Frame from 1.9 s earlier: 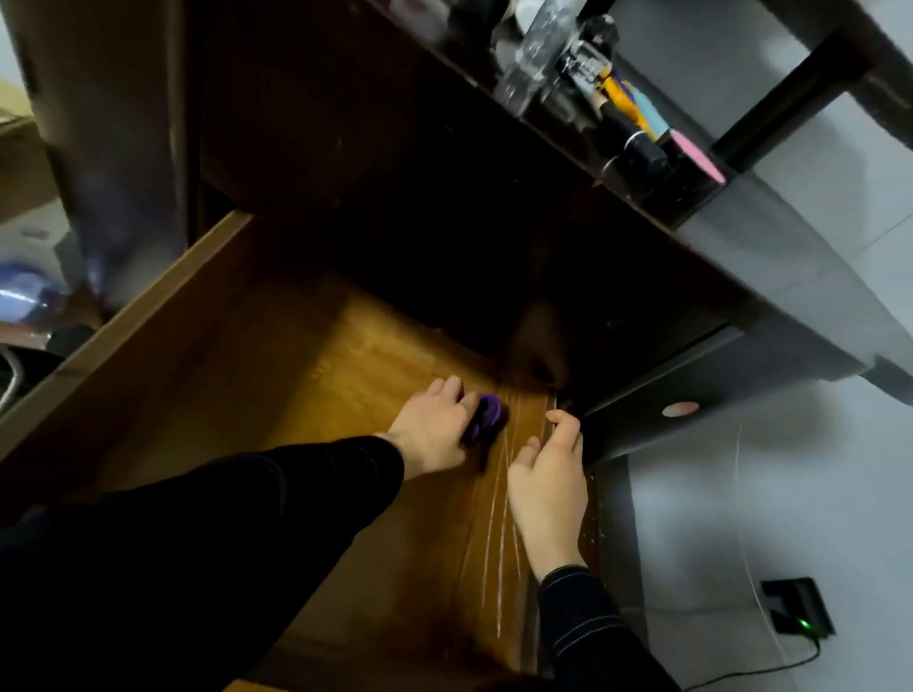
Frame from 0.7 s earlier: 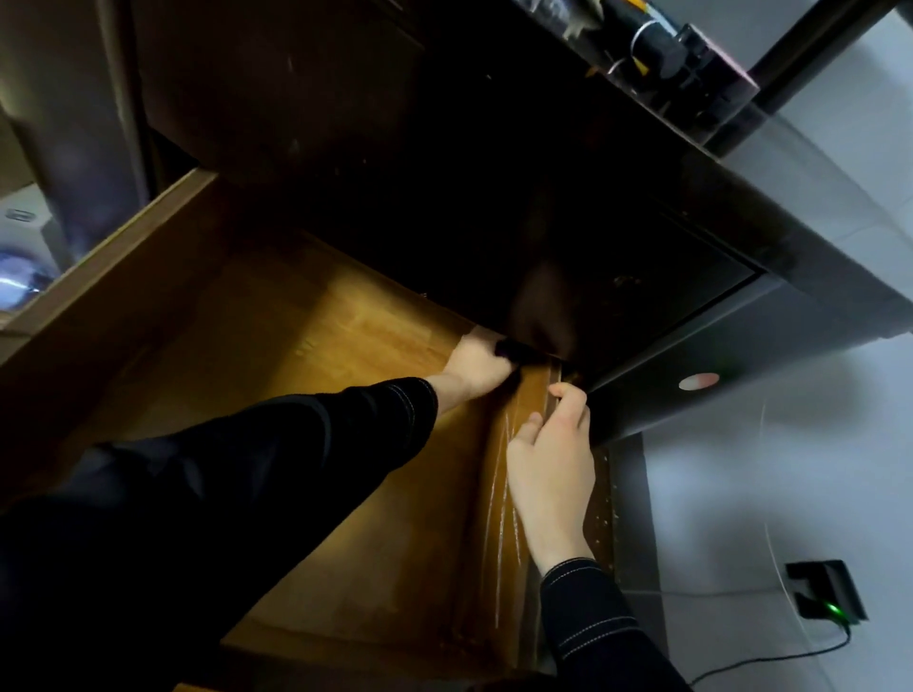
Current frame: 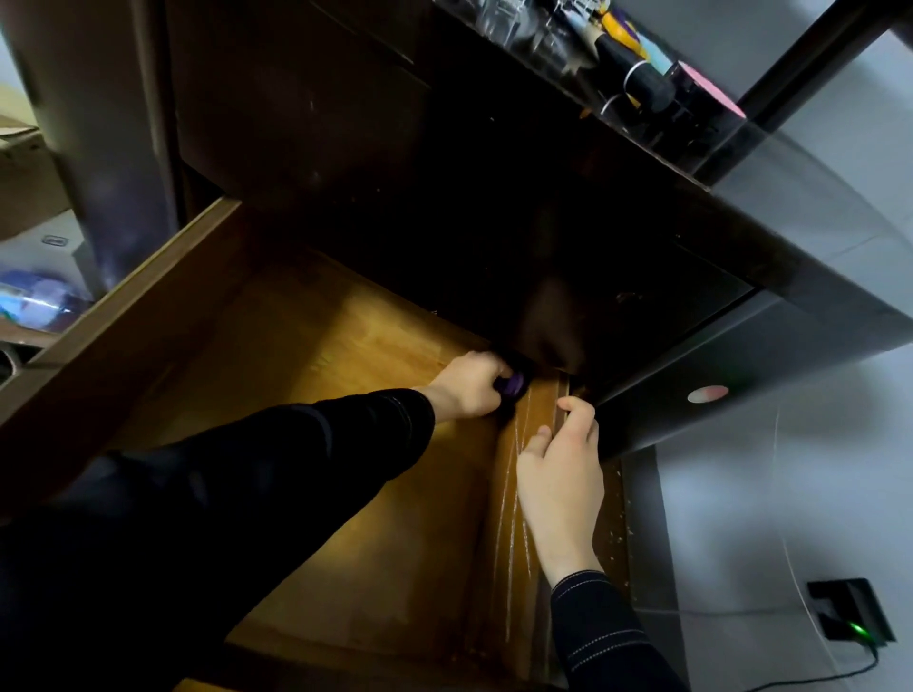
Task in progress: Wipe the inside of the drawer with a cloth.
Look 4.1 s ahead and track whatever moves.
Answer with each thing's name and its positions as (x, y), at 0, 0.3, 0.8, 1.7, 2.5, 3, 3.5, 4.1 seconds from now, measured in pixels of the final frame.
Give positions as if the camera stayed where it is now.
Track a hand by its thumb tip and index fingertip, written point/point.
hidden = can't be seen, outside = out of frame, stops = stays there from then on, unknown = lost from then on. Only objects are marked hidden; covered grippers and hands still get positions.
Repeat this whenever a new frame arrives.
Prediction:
purple cloth: (509, 385) (502, 396) (492, 414) (517, 374) (520, 387) (520, 395) (505, 413) (503, 409)
left hand: (486, 395)/(502, 390) (503, 425)/(497, 408) (513, 358)/(510, 346) (521, 375)/(526, 361) (514, 391)/(533, 382) (515, 405)/(536, 382) (486, 427)/(520, 402) (480, 421)/(489, 397)

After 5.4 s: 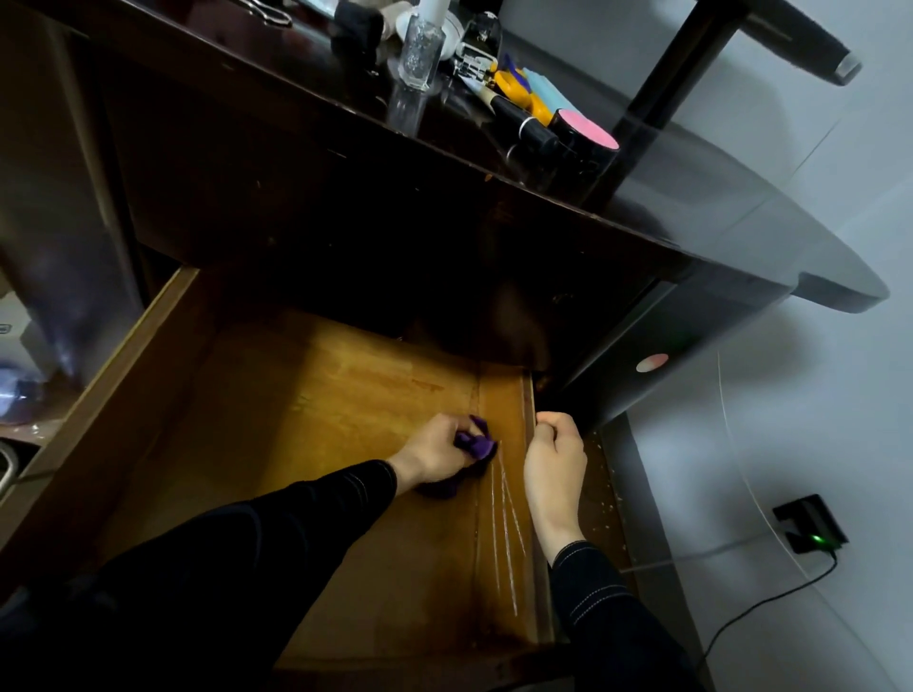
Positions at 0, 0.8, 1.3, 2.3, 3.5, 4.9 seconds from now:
purple cloth: (472, 448) (482, 448) (483, 473) (486, 485) (489, 529) (494, 577)
left hand: (473, 452)/(485, 441) (480, 457)/(495, 442) (481, 477)/(488, 465) (486, 484)/(504, 467) (477, 523)/(505, 511) (480, 582)/(515, 566)

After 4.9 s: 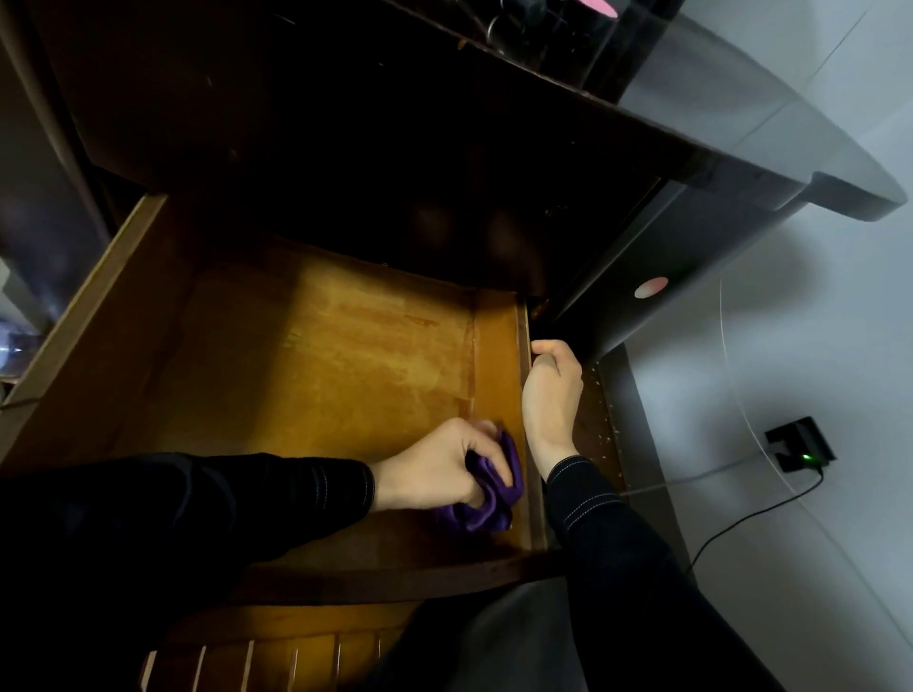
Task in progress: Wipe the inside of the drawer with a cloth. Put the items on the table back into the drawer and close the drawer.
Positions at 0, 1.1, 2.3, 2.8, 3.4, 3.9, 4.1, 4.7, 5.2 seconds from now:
purple cloth: (489, 495) (498, 519) (471, 437) (474, 526) (471, 486) (463, 360) (490, 293) (648, 16) (658, 4)
left hand: (476, 500)/(509, 485) (487, 544)/(511, 526) (460, 461)/(457, 454) (451, 531)/(468, 546) (500, 465)/(493, 467) (490, 321)/(503, 314) (526, 227)/(533, 200) outside outside
right hand: (547, 361)/(527, 347) (546, 359)/(527, 343) (543, 356)/(527, 344) (543, 356)/(529, 342) (546, 354)/(533, 340) (533, 307)/(526, 296) (504, 272)/(510, 215) outside outside

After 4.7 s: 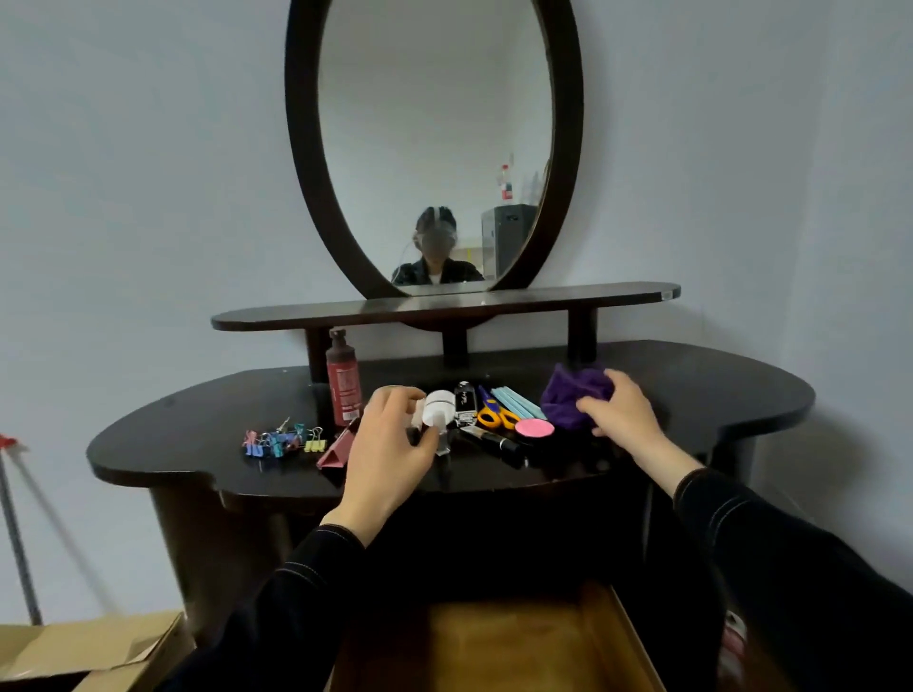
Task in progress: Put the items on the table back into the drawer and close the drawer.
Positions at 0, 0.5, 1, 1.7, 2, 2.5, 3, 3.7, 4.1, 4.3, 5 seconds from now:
clear nail polish bottle with white cap: (441, 432) hidden hidden hidden hidden (492, 640) hidden hidden hidden hidden hidden
pair of light blue sealing clips: (518, 402) (518, 402) (511, 399) (503, 394) (497, 347) (534, 583) outside outside outside outside outside
left hand: (435, 422)/(426, 397) (450, 422)/(450, 402) (434, 411)/(442, 387) (449, 414)/(447, 382) (439, 415)/(449, 404) (516, 569)/(522, 616) outside outside outside outside outside
right hand: (579, 394)/(597, 368) (593, 396)/(614, 378) (483, 397)/(491, 394) (511, 408)/(520, 393) (497, 349)/(505, 343) (545, 572)/(503, 563) outside outside outside outside outside

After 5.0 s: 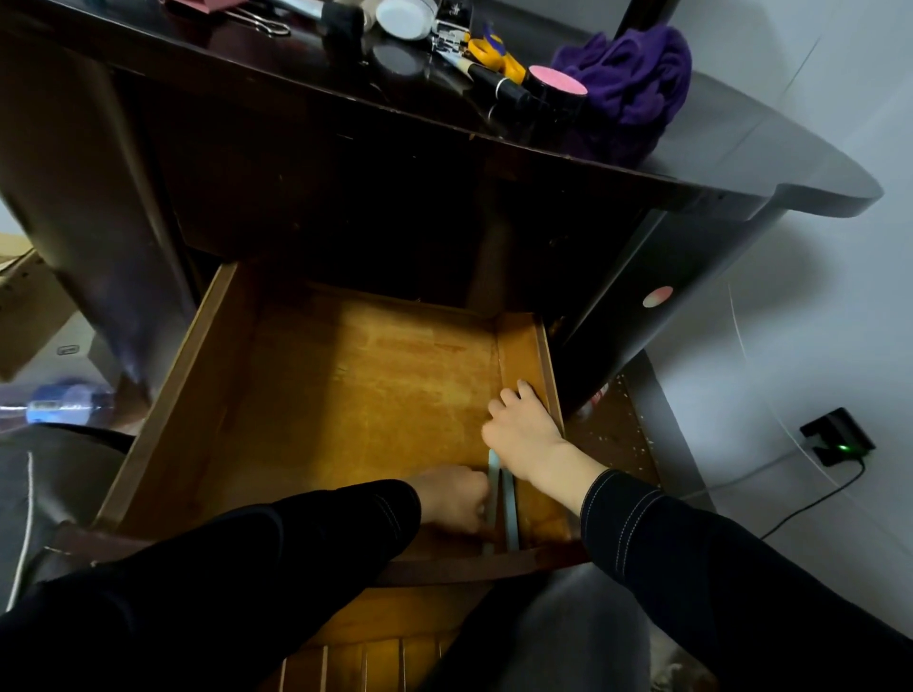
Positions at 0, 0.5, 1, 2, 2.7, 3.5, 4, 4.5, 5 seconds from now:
left hand: (494, 527)/(468, 516) (488, 529)/(476, 522) (405, 401)/(414, 385) (430, 346)/(419, 332) outside outside outside outside outside
right hand: (512, 449)/(503, 429) (513, 439)/(499, 429) (474, 443)/(475, 424) (491, 315)/(488, 302) (451, 58)/(476, 36) outside outside outside outside

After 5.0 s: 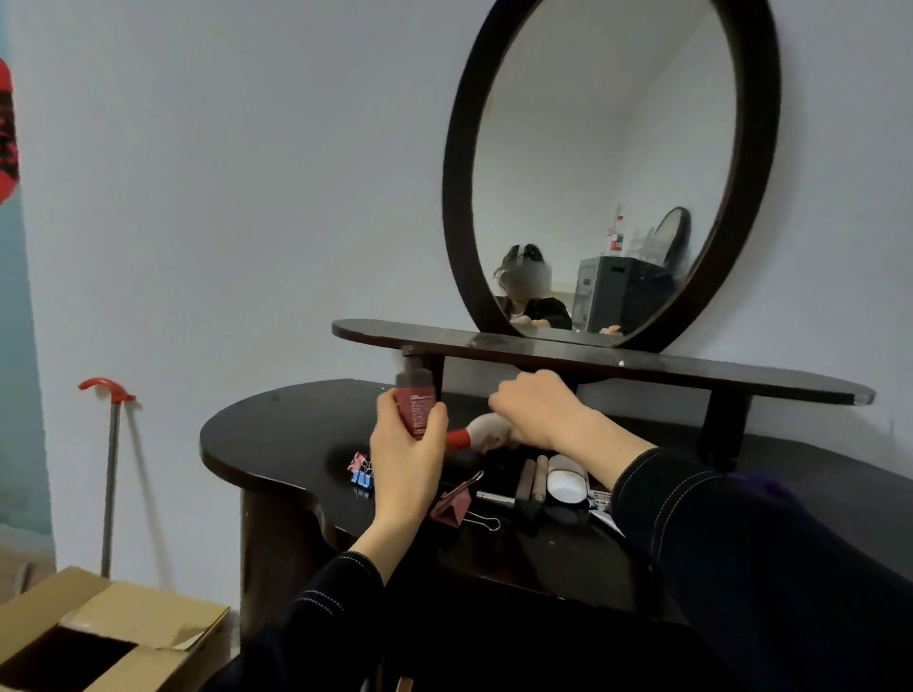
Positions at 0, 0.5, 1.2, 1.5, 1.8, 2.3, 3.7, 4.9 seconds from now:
dark red pump bottle: (415, 405) outside outside outside outside outside hidden hidden
white lotion bottle with red cap: (482, 432) outside outside outside outside outside hidden hidden
white capsule-shaped bottle: (566, 481) (566, 481) (566, 481) (566, 481) (566, 481) (566, 481) (555, 460) (605, 488)
left hand: (437, 405)/(423, 401) outside outside outside outside outside (530, 549)/(521, 575) (545, 602)/(543, 583)
right hand: (509, 427)/(503, 407) outside outside outside outside outside (560, 464)/(562, 452) (613, 508)/(613, 487)

